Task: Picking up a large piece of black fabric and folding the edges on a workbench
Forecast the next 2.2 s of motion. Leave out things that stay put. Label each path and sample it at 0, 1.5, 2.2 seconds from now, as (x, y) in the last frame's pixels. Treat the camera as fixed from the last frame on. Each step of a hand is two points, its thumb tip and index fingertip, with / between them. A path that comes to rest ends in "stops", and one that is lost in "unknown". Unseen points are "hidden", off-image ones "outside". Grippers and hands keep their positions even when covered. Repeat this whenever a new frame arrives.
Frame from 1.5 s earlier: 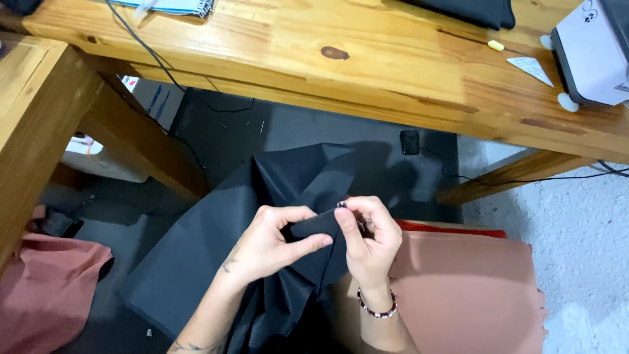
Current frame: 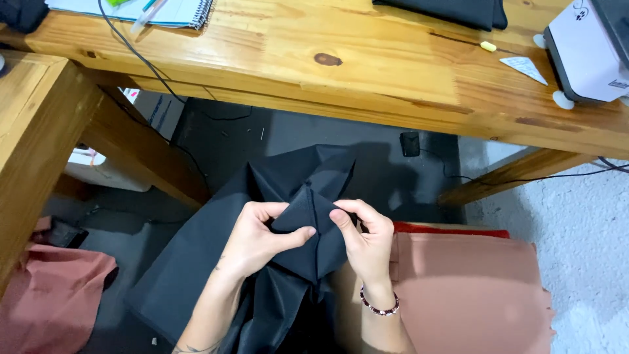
left hand: (314, 232)/(311, 227) (315, 242)/(314, 245) (330, 247)/(326, 244)

